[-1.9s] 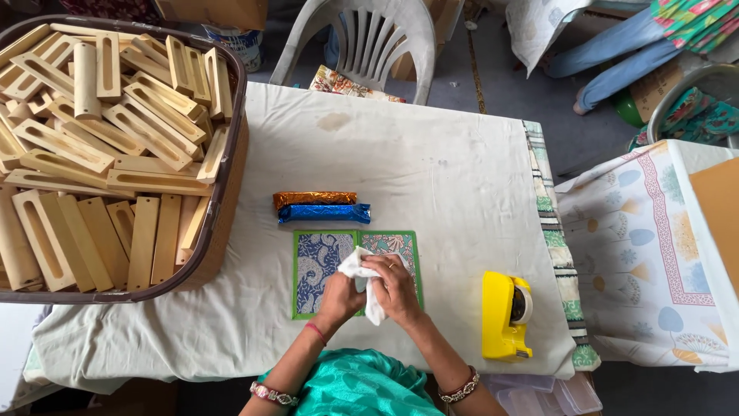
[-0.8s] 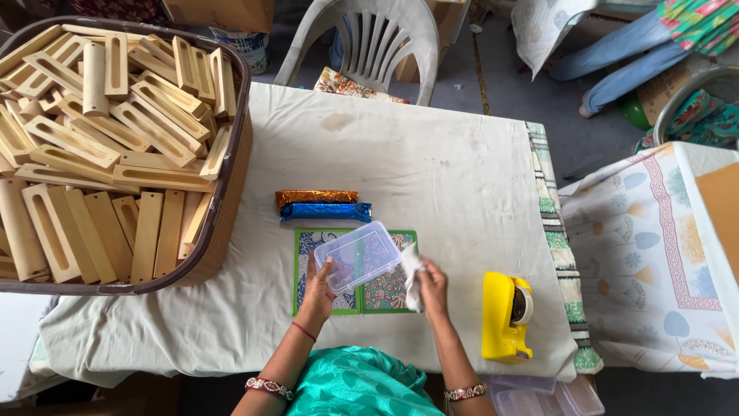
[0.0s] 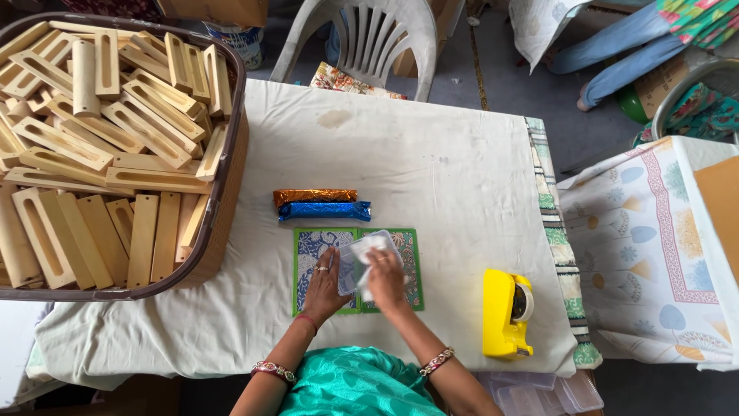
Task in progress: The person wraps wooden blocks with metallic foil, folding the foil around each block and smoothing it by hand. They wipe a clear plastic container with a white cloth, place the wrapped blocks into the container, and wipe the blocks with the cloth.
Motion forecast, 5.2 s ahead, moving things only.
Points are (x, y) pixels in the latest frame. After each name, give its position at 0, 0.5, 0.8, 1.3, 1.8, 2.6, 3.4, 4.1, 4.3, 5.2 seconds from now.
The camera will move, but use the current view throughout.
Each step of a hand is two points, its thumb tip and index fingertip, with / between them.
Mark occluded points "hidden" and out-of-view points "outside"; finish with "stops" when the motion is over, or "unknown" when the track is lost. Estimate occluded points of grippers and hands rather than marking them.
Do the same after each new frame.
white cloth: (372, 257) (396, 262) (402, 276) (386, 241) (387, 244) (448, 259) (453, 252) stops
clear plastic hinged container: (367, 262) (364, 263) (370, 261) (371, 255) (372, 258) (351, 269) (360, 275) stops
blue foil-wrapped block: (324, 210) (324, 210) (324, 210) (324, 210) (324, 210) (324, 210) (324, 210) (330, 215) (342, 216) (352, 232)
left hand: (351, 298)/(335, 249) (356, 301)/(336, 250) (364, 294)/(338, 251) (333, 244)/(356, 248) (341, 248)/(356, 241) (318, 266)/(305, 255) (326, 284)/(325, 274) (328, 282)/(324, 273) (327, 280)/(323, 272) (317, 221)/(319, 218)
right hand: (375, 268)/(369, 254) (406, 258)/(403, 242) (406, 272)/(410, 258) (396, 239)/(397, 222) (390, 248)/(388, 234) (455, 256)/(459, 244) (330, 220)/(328, 201) (339, 224)/(334, 208) (350, 224)/(345, 209) (358, 231)/(353, 231)

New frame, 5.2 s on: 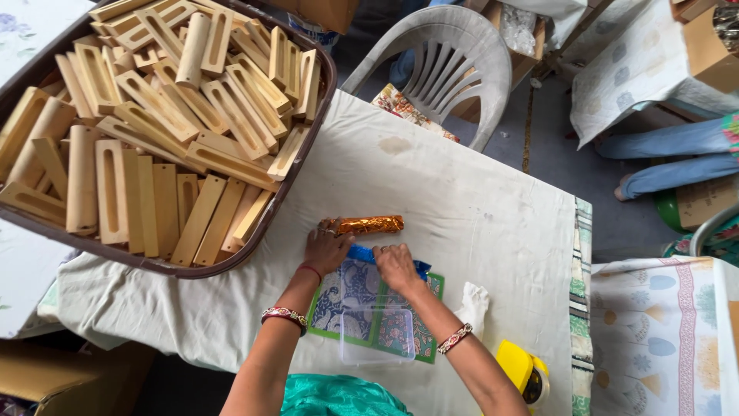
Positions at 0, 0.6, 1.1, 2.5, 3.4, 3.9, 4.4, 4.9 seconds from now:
clear plastic hinged container: (378, 312) (378, 312) (383, 312) (366, 305) (360, 300) stops
blue foil-wrapped block: (381, 259) (410, 278) (401, 325) (378, 325) (369, 311) (367, 303) stops
left hand: (352, 239)/(352, 236) (351, 251)/(347, 247) (348, 326)/(347, 311) (347, 327)/(354, 305) (349, 329)/(351, 302) (347, 321)/(347, 298) (340, 327)/(356, 304) (343, 326)/(353, 301)
right hand: (388, 259)/(383, 258) (423, 298)/(427, 277) (410, 328)/(399, 312) (402, 332)/(406, 324) (396, 311)/(396, 304) (392, 296)/(392, 291) (387, 311)/(389, 291) (397, 298)/(397, 293)

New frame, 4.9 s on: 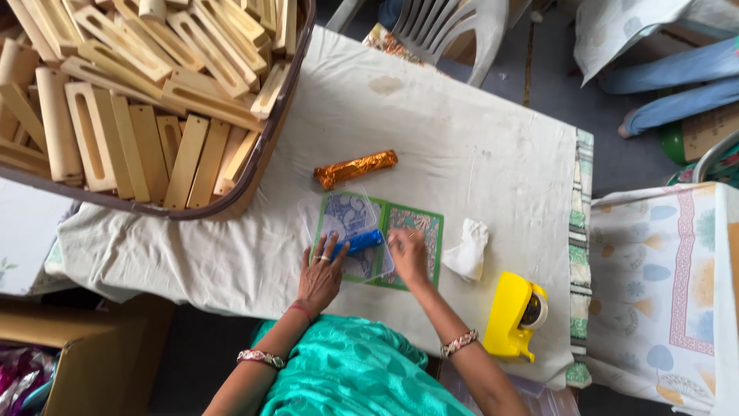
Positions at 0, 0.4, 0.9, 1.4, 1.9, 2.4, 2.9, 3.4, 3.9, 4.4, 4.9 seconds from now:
orange foil-wrapped block: (356, 168) (356, 168) (356, 168) (356, 168) (361, 168) (374, 161) (381, 266) (349, 267) (353, 266) stops
left hand: (338, 266)/(347, 241) (333, 267)/(340, 246) (330, 270)/(315, 258) (323, 256)/(320, 240) (326, 259)/(322, 243) (323, 258)/(320, 242) (317, 242)/(317, 232) (330, 278)/(332, 255) (324, 272)/(324, 254) stops
right hand: (390, 239)/(390, 234) (386, 243)/(384, 238) (390, 257)/(388, 253) (399, 214)/(400, 210) (366, 178)/(355, 162) (385, 177)/(385, 169) (379, 270)/(372, 264) (358, 278)/(360, 265) (356, 277)/(357, 252) (389, 273)/(388, 274) (387, 270)/(387, 269)

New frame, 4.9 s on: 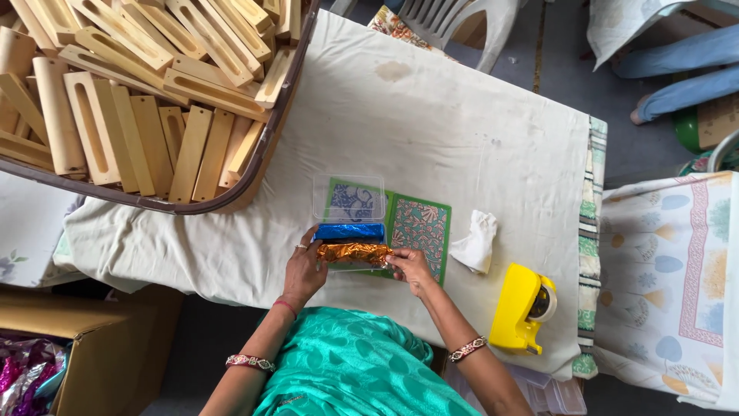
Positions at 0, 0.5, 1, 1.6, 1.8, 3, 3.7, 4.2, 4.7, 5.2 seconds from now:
clear plastic hinged container: (350, 225) (350, 225) (347, 221) (387, 208) stops
orange foil-wrapped block: (354, 253) (350, 251) (347, 247) (379, 232) stops
left hand: (323, 261)/(320, 241) (323, 258)/(316, 240) (311, 255)/(311, 241) (347, 229)/(346, 213) (356, 236)/(360, 215) (349, 227)/(354, 194) (352, 233)/(365, 198) (345, 228)/(353, 194) (344, 234)/(347, 220) (345, 238)/(347, 223)
right hand: (387, 257)/(387, 256) (387, 249)/(388, 247) (384, 247)/(384, 244) (406, 244)/(413, 232) (398, 244)/(403, 225) (397, 247)/(421, 211) (398, 246)/(414, 209) (404, 242)/(419, 211) (410, 238)/(414, 232) (410, 240)/(413, 236)

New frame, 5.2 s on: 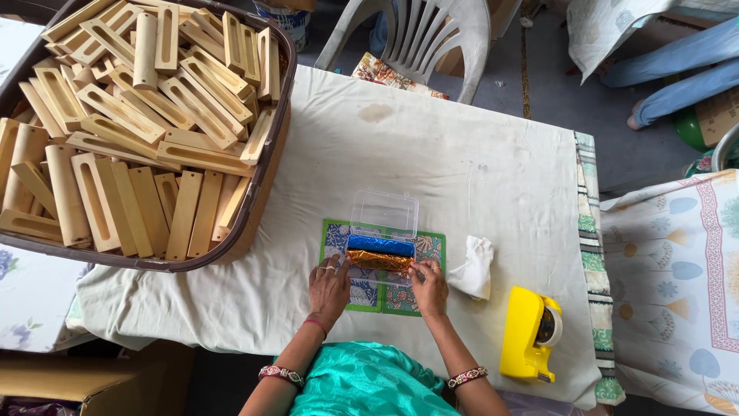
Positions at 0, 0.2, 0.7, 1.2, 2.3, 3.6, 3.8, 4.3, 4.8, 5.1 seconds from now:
slotted wooden block: (199, 112) (199, 112) (199, 112) (199, 112) (199, 112) (186, 101) (197, 104) (223, 86) (209, 71) (176, 59)
slotted wooden block: hidden hidden hidden hidden hidden hidden hidden hidden (205, 89) (175, 83)
left hand: (346, 274)/(347, 259) (347, 275)/(348, 258) (347, 273)/(349, 258) (345, 286)/(348, 257) (343, 288)/(347, 258) (199, 132)/(185, 102) (221, 113)/(218, 107) (259, 110)/(253, 73) (220, 103)/(213, 75) (173, 92)/(153, 71)

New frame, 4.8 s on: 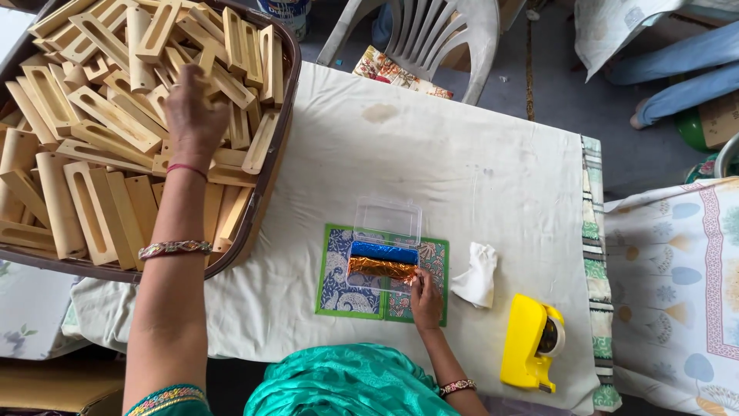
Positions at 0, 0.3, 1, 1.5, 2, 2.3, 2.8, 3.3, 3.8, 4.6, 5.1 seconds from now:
white cloth: (477, 276) (477, 276) (477, 276) (477, 276) (476, 267) (470, 275) (391, 276) (391, 270) (357, 293) (386, 272) (394, 277)
clear plastic hinged container: (385, 246) (383, 248) (386, 244) (421, 206) (424, 195) stops
slotted wooden block: (202, 72) (166, 60) (317, 248) (344, 261) (375, 253) (372, 257) stops
slotted wooden block: (199, 92) (165, 86) (317, 270) (343, 279) (372, 268) (369, 273) (365, 281) (365, 282) (376, 270) (370, 277) (366, 273)
left hand: (215, 106)/(207, 76) (164, 96)/(141, 74) (278, 276)/(274, 255) (319, 280)/(317, 267) (354, 279)/(347, 253) (357, 291)/(342, 263) (352, 302)/(345, 290) (357, 299)/(349, 292) (350, 286)/(357, 293) (354, 285)/(361, 290) (345, 282)/(352, 289)
right hand: (415, 277)/(418, 270) (415, 278)/(416, 270) (419, 273)/(420, 262) (453, 229)/(455, 219) (455, 274)/(467, 259) (464, 284)/(468, 264) (396, 285)/(382, 266) (400, 284)/(385, 263) (371, 314)/(351, 303) (382, 287)/(377, 270) (404, 273)/(402, 253)

